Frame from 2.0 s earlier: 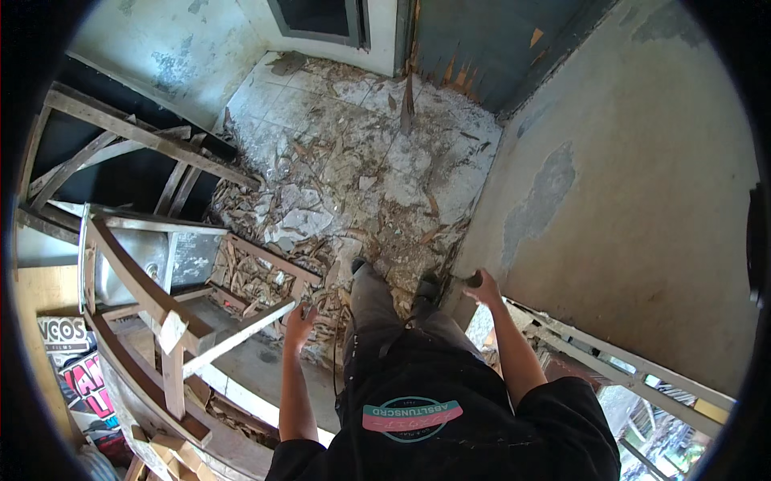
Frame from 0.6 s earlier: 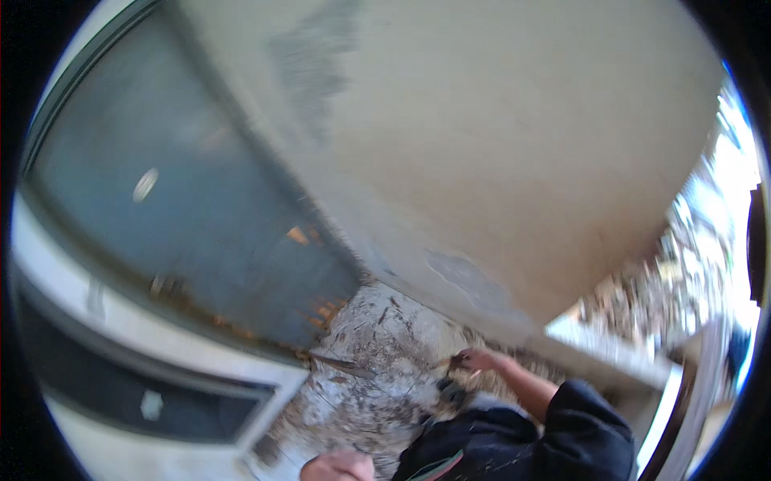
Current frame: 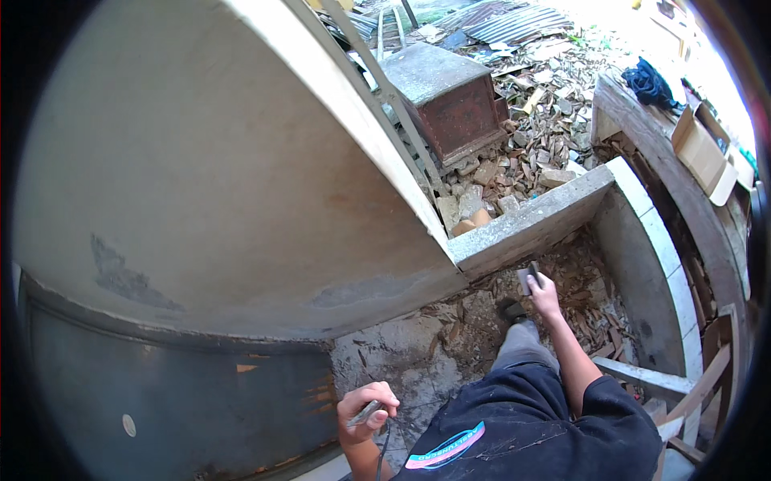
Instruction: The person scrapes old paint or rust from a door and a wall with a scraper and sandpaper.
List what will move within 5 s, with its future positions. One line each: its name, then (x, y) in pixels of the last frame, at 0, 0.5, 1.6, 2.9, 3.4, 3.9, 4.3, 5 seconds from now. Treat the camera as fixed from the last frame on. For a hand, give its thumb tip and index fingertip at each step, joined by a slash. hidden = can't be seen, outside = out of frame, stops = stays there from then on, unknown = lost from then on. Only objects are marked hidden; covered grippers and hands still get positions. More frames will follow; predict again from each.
wide metal scraper: (529, 279) (446, 139) (386, 114) (490, 158) (395, 383) (351, 432) (289, 457) (235, 458)
folded gray sandpaper: (365, 414) (406, 326) (411, 315) (419, 337) (386, 415) (363, 459) (310, 475) (259, 464)
left hand: (384, 415)/(393, 401) (425, 316)/(427, 313) (429, 300)/(431, 304) (428, 324)/(431, 317) (395, 403)/(379, 396) (360, 448)/(356, 446) (300, 468)/(305, 462) (250, 461)/(256, 452)
right hand: (528, 276)/(525, 278) (448, 137)/(446, 140) (379, 118)/(377, 116) (477, 177)/(467, 164) (400, 366)/(384, 382) (353, 431)/(342, 434) (289, 457)/(287, 459) (224, 455)/(230, 455)

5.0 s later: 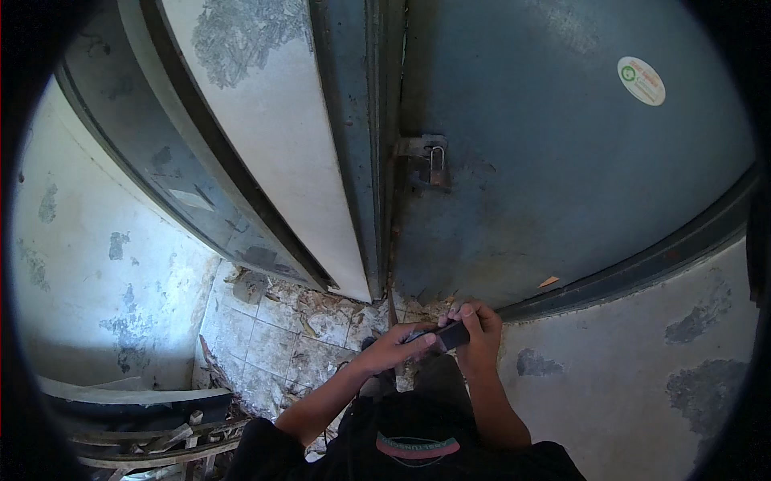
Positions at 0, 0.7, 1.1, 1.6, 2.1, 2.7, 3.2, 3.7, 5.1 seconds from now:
wide metal scraper: (453, 335) (472, 244) (459, 162) (454, 183) (501, 241) (483, 217) (469, 155) (451, 175) (454, 173)
folded gray sandpaper: (418, 337) (441, 271) (398, 285) (394, 295) (422, 192) (425, 206) (401, 269) (401, 278) (428, 210)
left hand: (431, 336)/(439, 329) (465, 274)/(456, 245) (419, 281)/(418, 268) (413, 288)/(413, 276) (438, 185)/(433, 178) (423, 178)/(439, 183) (406, 248)/(420, 245) (404, 256)/(418, 252) (427, 181)/(441, 194)
right hand: (464, 303)/(458, 316) (492, 203)/(488, 228) (463, 136)/(467, 156) (466, 157)/(466, 174) (518, 209)/(512, 231) (505, 177)/(497, 202) (471, 132)/(471, 158) (465, 162)/(467, 181) (467, 132)/(463, 151)

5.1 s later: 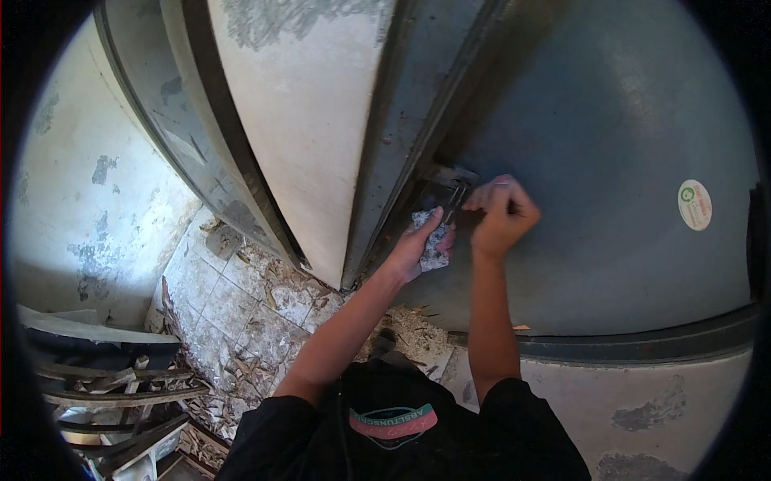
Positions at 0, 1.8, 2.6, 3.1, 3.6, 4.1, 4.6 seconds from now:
wide metal scraper: (475, 216) (463, 291) (550, 208) (574, 207) (590, 203) (472, 280) (495, 245)
folded gray sandpaper: (431, 238) (428, 303) (410, 230) (360, 293) (374, 296) (404, 260) (430, 221)
left hand: (440, 208)/(449, 226) (445, 289)/(443, 280) (438, 232)/(428, 211) (384, 293)/(381, 272) (394, 297)/(394, 279) (427, 261)/(421, 236) (452, 220)/(440, 212)
right hand: (504, 178)/(492, 196) (452, 291)/(445, 292) (517, 202)/(508, 203) (512, 207)/(502, 227) (564, 191)/(543, 204) (460, 288)/(468, 300) (490, 238)/(487, 249)

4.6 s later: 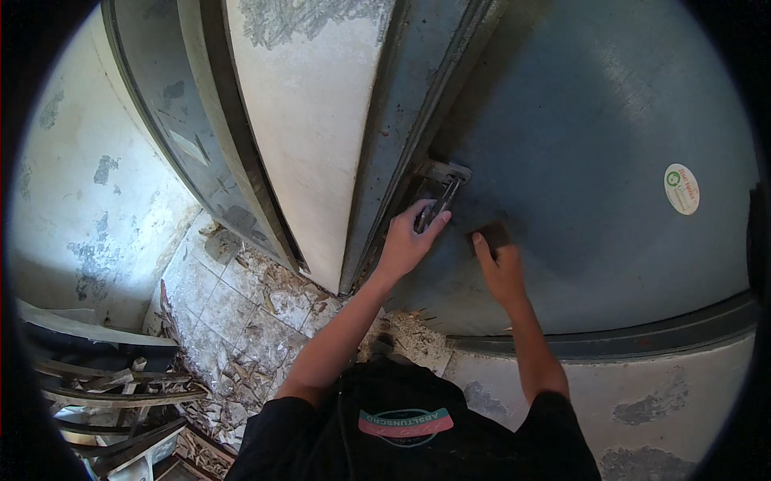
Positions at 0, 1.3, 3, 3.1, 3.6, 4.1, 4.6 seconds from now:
wide metal scraper: (489, 239) (496, 266) (430, 242) (416, 290) (410, 295) (458, 221) (562, 203)
folded gray sandpaper: (426, 218) (415, 230) (370, 320) (364, 325) (361, 335) (376, 313) (366, 321)
left hand: (447, 216)/(436, 210) (439, 209)/(445, 217) (387, 320)/(396, 312) (383, 326)/(392, 316) (380, 334)/(390, 325) (398, 319)/(407, 309) (386, 324)/(394, 314)
right hand: (484, 232)/(481, 244) (485, 263)/(483, 276) (424, 249)/(440, 264) (412, 286)/(429, 290) (410, 289)/(426, 299) (449, 231)/(465, 244) (521, 197)/(506, 222)

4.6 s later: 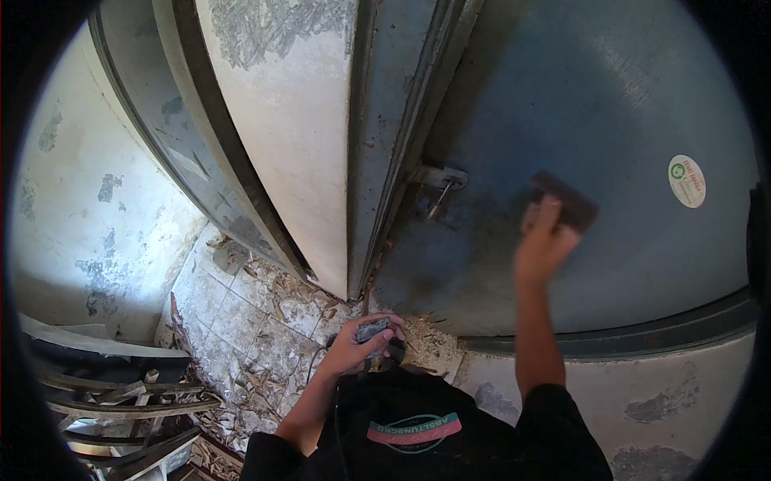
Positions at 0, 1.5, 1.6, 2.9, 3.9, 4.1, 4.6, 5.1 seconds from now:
wide metal scraper: (565, 202) (484, 310) (483, 312) (304, 331) hidden hidden hidden (316, 338)
folded gray sandpaper: (371, 331) (414, 222) (415, 221) (282, 407) (307, 344) (292, 371) (281, 379) (301, 392)
left hand: (390, 333)/(399, 323) (431, 213)/(421, 216) (431, 211)/(421, 213) (287, 398)/(277, 389) (325, 339)/(315, 325) (308, 362)/(301, 352) (294, 371)/(282, 363) (311, 381)/(304, 369)
right hand: (522, 199)/(508, 224) (476, 310)/(475, 326) (475, 310)/(473, 328) (302, 337)/(300, 335) (360, 287)/(357, 282) (322, 315)/(316, 310) (294, 356)/(283, 349) (316, 350)/(312, 347)

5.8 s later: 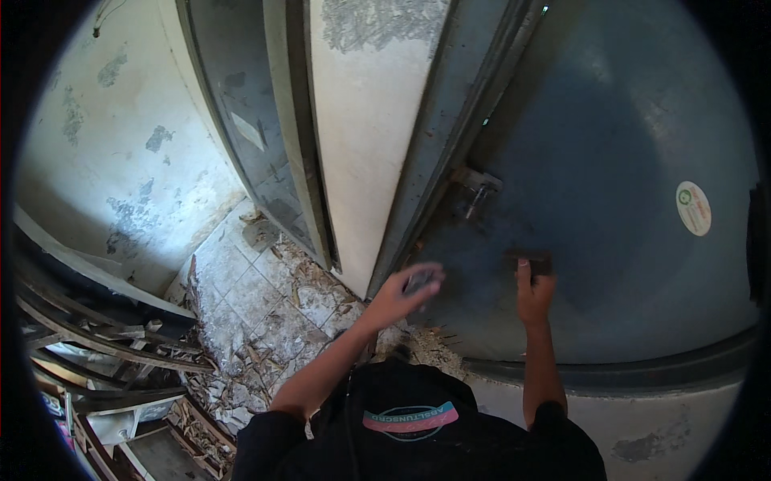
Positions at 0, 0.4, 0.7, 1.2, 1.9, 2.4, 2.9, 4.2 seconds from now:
wide metal scraper: (530, 262) (531, 291) (525, 294) (516, 207) (567, 187) (480, 313) (461, 341) (465, 330)
folded gray sandpaper: (418, 285) (456, 243) (452, 239) (412, 277) (381, 297) (402, 283) (454, 224) (459, 220)
left hand: (435, 283)/(438, 271) (465, 209)/(476, 215) (466, 212)/(470, 214) (428, 264)/(430, 256) (396, 285)/(401, 277) (415, 268)/(420, 263) (476, 222)/(468, 218) (479, 222)/(471, 224)
right hand: (520, 261)/(514, 262) (526, 290)/(521, 291) (520, 291)/(515, 289) (512, 213)/(526, 225) (532, 198)/(545, 218) (475, 322)/(492, 330) (454, 347)/(460, 356) (460, 332)/(460, 341)

